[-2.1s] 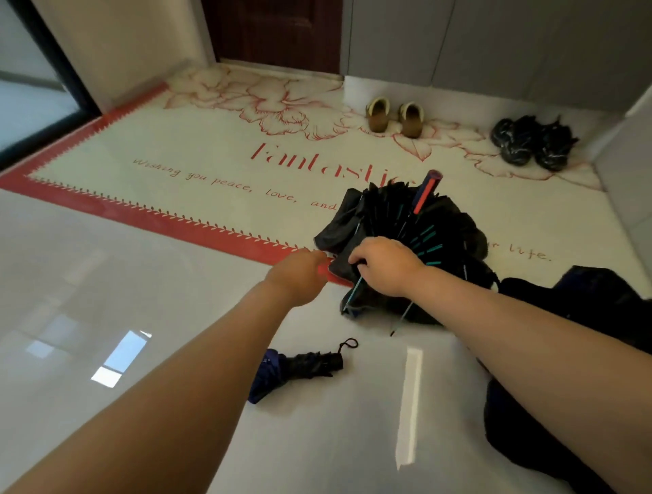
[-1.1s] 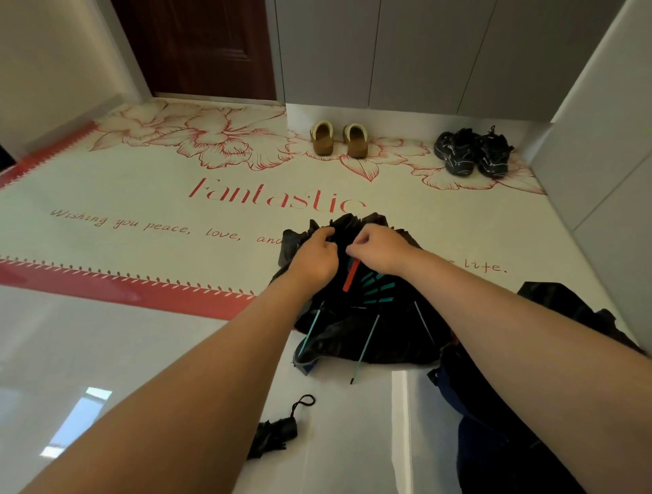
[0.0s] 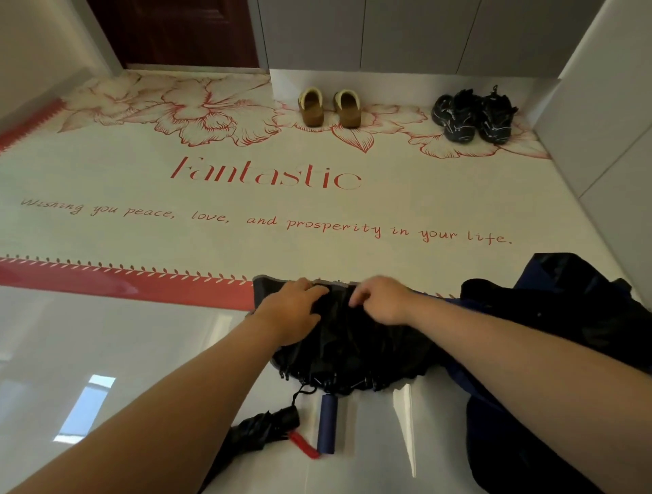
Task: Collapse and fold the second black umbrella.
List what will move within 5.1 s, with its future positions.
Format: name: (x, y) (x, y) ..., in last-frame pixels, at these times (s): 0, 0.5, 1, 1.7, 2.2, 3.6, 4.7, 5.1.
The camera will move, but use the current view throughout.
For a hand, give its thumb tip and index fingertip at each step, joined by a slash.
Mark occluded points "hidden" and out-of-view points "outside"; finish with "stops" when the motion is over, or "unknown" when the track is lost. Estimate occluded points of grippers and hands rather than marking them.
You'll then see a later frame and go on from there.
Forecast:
black umbrella with blue handle and red loop: (344, 341) (345, 340) (334, 335) (334, 331) (327, 334) (279, 336) (298, 342) (299, 336)
left hand: (320, 313)/(326, 283) (347, 320)/(336, 271) (269, 312)/(269, 290) (251, 294)/(266, 277) (277, 286)/(280, 253) (282, 293)/(265, 257) (301, 274)/(309, 292) (288, 290)/(286, 301)
right hand: (374, 304)/(350, 306) (366, 306)/(357, 296) (361, 322)/(359, 302) (377, 299)/(376, 286) (336, 303)/(331, 300) (255, 288)/(257, 283) (313, 293)/(298, 298) (349, 280)/(330, 282)

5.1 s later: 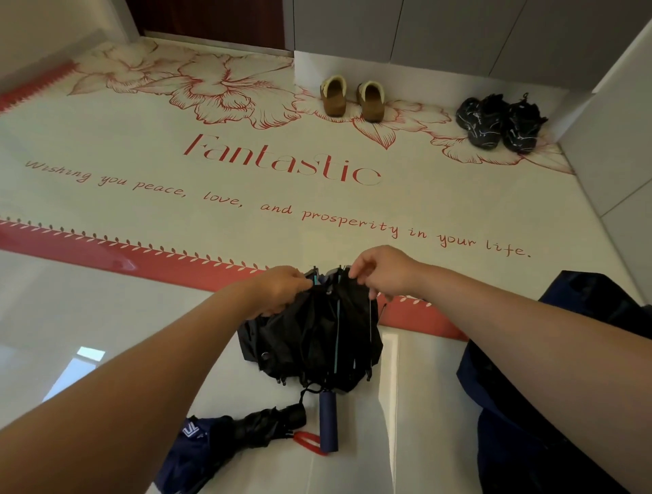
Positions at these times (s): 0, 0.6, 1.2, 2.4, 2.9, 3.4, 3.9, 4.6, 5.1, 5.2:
left hand: (310, 285)/(306, 296) (294, 299)/(298, 307) (279, 292)/(285, 310) (316, 289)/(314, 297) (303, 298)/(307, 304) (297, 305)/(292, 306) (296, 300)/(303, 295) (306, 294)/(310, 310) (322, 279)/(309, 293) (330, 294)/(324, 281)
right hand: (374, 281)/(354, 281) (327, 294)/(326, 292) (316, 300)/(320, 301) (338, 298)/(326, 293) (333, 298)/(330, 295) (324, 296)/(320, 295) (325, 293)/(321, 298) (328, 311)/(315, 293) (332, 286)/(336, 287) (336, 286)/(338, 287)

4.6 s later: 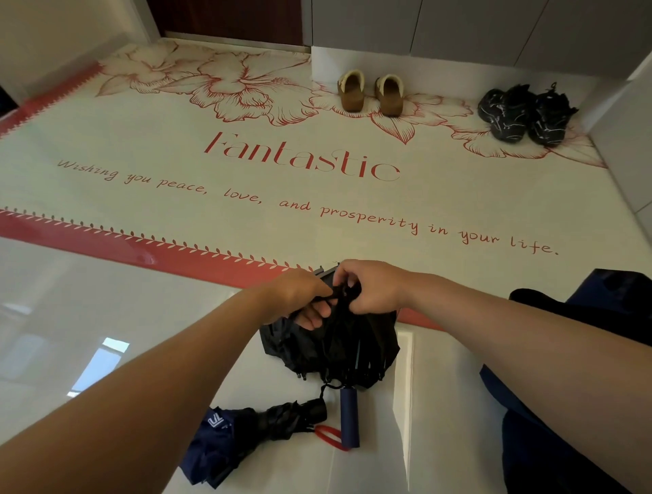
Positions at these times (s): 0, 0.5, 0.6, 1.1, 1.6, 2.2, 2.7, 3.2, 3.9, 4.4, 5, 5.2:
black umbrella with blue handle and red loop: (334, 336) (339, 332) (340, 333) (337, 337) (332, 338) (328, 332) (319, 323) (311, 317) (319, 321) (344, 323) (335, 320) (330, 317)
left hand: (328, 290)/(333, 305) (345, 274)/(332, 289) (353, 290)/(347, 277) (317, 296)/(320, 310) (282, 310)/(287, 327) (292, 300)/(289, 307) (271, 307)/(282, 307) (280, 292)/(274, 301) (307, 266)/(323, 268) (364, 303)/(326, 287) (323, 312)/(307, 261) (317, 307)/(299, 260)
right hand: (350, 307)/(337, 289) (354, 282)/(358, 283) (358, 282)/(361, 283) (354, 290)/(346, 297) (324, 294)/(337, 300) (357, 286)/(359, 274) (310, 370)/(361, 303) (333, 334)/(355, 288) (361, 260)/(350, 268) (414, 310)/(404, 327) (336, 379)/(362, 340) (333, 359)/(359, 324)

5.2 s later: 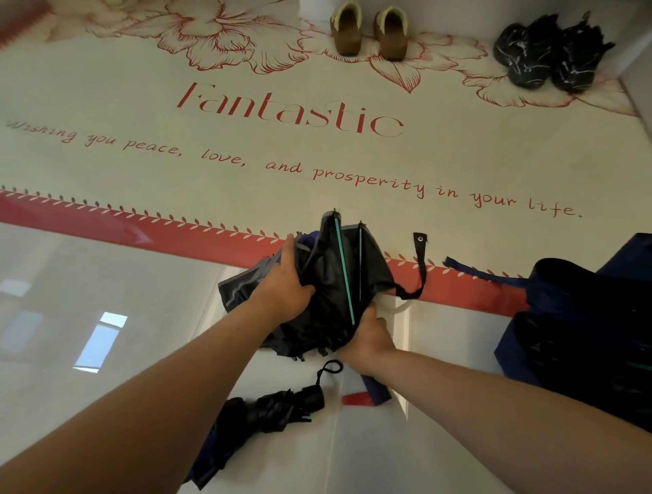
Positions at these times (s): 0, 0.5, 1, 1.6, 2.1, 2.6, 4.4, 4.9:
black umbrella with blue handle and red loop: (326, 295) (321, 282) (401, 441) outside outside outside outside outside
left hand: (310, 285)/(287, 231) (328, 260)/(328, 194) outside/(321, 170) outside/(314, 432) outside/(367, 425) outside/(171, 306) outside/(12, 182) outside/(2, 304)
right hand: (330, 343)/(359, 302) (375, 296)/(377, 216) (561, 364)/(458, 231) unknown

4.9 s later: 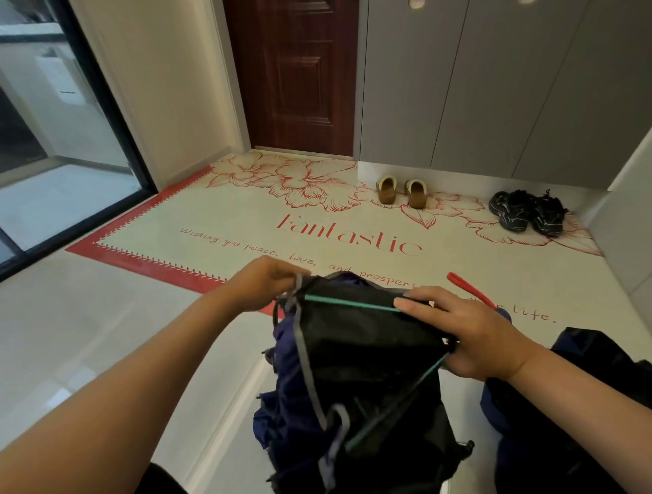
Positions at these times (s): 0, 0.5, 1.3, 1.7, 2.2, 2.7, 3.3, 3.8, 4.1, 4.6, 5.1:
black umbrella with blue handle and red loop: (367, 362) (393, 283) (397, 237) (379, 297) (375, 310) (366, 306) (379, 335) (377, 344) (376, 362) (382, 347) (360, 344)
left hand: (295, 283)/(310, 282) (293, 337)/(292, 330) (275, 325)/(272, 331) (284, 301)/(283, 311) (312, 298)/(314, 311) (315, 302)/(316, 315) (315, 330)/(322, 329) (324, 335)/(341, 328) (343, 319)/(344, 330) (357, 303)/(366, 313) (347, 289)/(356, 302)
right hand: (416, 340)/(395, 290) (453, 316)/(451, 318) (443, 285)/(418, 289) (407, 322)/(403, 335) (399, 334)/(411, 311) (391, 366)/(391, 290) (415, 383)/(385, 333) (420, 388)/(385, 342) (434, 402)/(388, 332) (443, 382)/(394, 333) (446, 353)/(385, 342)

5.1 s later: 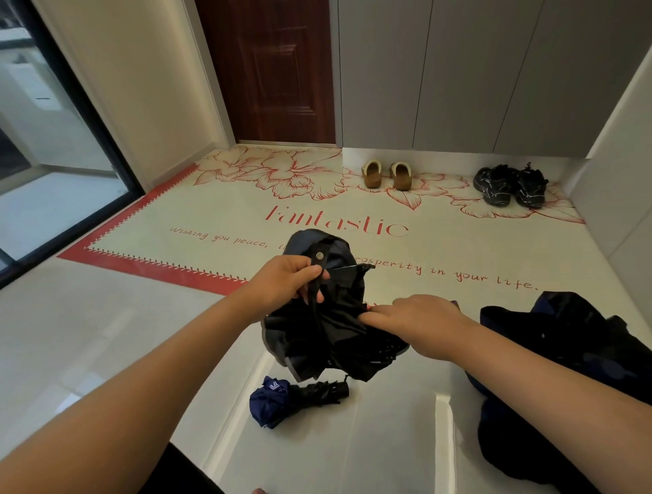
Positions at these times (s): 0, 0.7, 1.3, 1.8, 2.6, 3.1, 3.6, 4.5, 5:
black umbrella with blue handle and red loop: (334, 316) (325, 314) (328, 332) (333, 347) (337, 327) (321, 335) (320, 330) (318, 334) (324, 322)
left hand: (318, 265)/(328, 277) (309, 247)/(301, 261) (317, 280)/(320, 290) (334, 301)/(338, 314) (328, 270)/(324, 276) (310, 291)/(305, 304) (320, 289)/(316, 302) (315, 277)/(312, 290) (321, 282)/(320, 295)
right hand: (417, 319)/(360, 313) (409, 319)/(358, 316) (393, 306)/(362, 296) (394, 300)/(380, 300) (378, 344)/(391, 337) (389, 330)/(361, 301) (375, 343)/(347, 289) (366, 335)/(348, 304) (365, 327)/(345, 287)

